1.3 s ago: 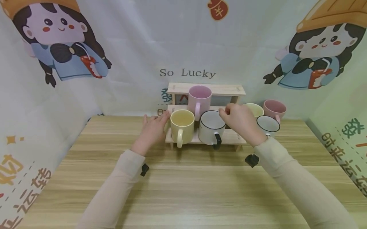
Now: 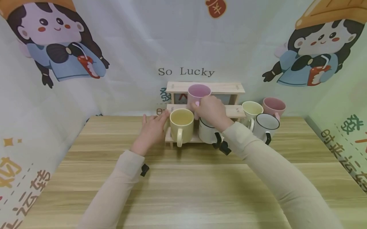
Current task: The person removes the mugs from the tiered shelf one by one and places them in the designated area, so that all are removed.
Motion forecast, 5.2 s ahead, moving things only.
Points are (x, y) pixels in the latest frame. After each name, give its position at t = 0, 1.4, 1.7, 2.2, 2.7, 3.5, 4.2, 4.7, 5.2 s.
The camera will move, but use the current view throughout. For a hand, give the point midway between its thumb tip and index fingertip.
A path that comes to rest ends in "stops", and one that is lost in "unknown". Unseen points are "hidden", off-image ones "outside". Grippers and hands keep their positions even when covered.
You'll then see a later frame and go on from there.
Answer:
light pink mug: (198, 97) (197, 97) (200, 95) (207, 88) (216, 89) (237, 90) (263, 95) (288, 100) (301, 106)
right hand: (191, 110) (193, 106) (198, 103) (205, 100) (214, 100) (235, 102) (259, 106) (281, 111) (293, 117)

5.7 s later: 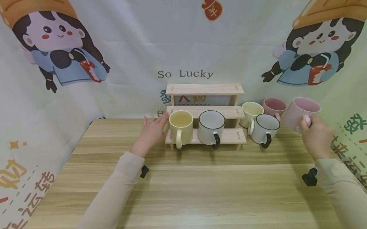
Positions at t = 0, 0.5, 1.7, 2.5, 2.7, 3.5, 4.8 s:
light pink mug: (301, 114) (294, 123) (290, 128) stops
right hand: (293, 123) (288, 129) (283, 136) (268, 133) (264, 132) (237, 131) (210, 137)

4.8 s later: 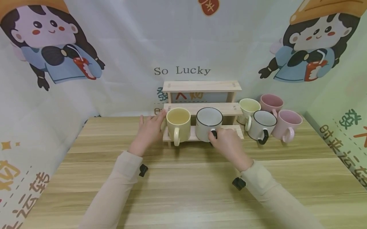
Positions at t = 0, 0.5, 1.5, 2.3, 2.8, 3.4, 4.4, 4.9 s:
white mug with black rim and handle: (209, 125) (211, 126) (244, 129) (260, 133) (261, 138) (258, 141) stops
right hand: (208, 135) (212, 133) (244, 138) (259, 143) (259, 146) (256, 149) (251, 145) (224, 142)

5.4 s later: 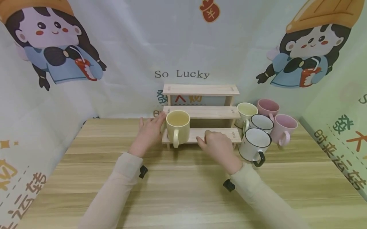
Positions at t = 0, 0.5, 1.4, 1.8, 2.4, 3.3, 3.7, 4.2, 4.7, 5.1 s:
tall yellow mug: (178, 127) (178, 127) (182, 128) (183, 129) (190, 135) (218, 135) (243, 130) (278, 128) (293, 136) (293, 142)
right hand: (198, 140) (180, 138) (187, 138) (184, 136) (194, 139) (222, 141) (247, 140) (282, 141) (296, 145) (295, 149)

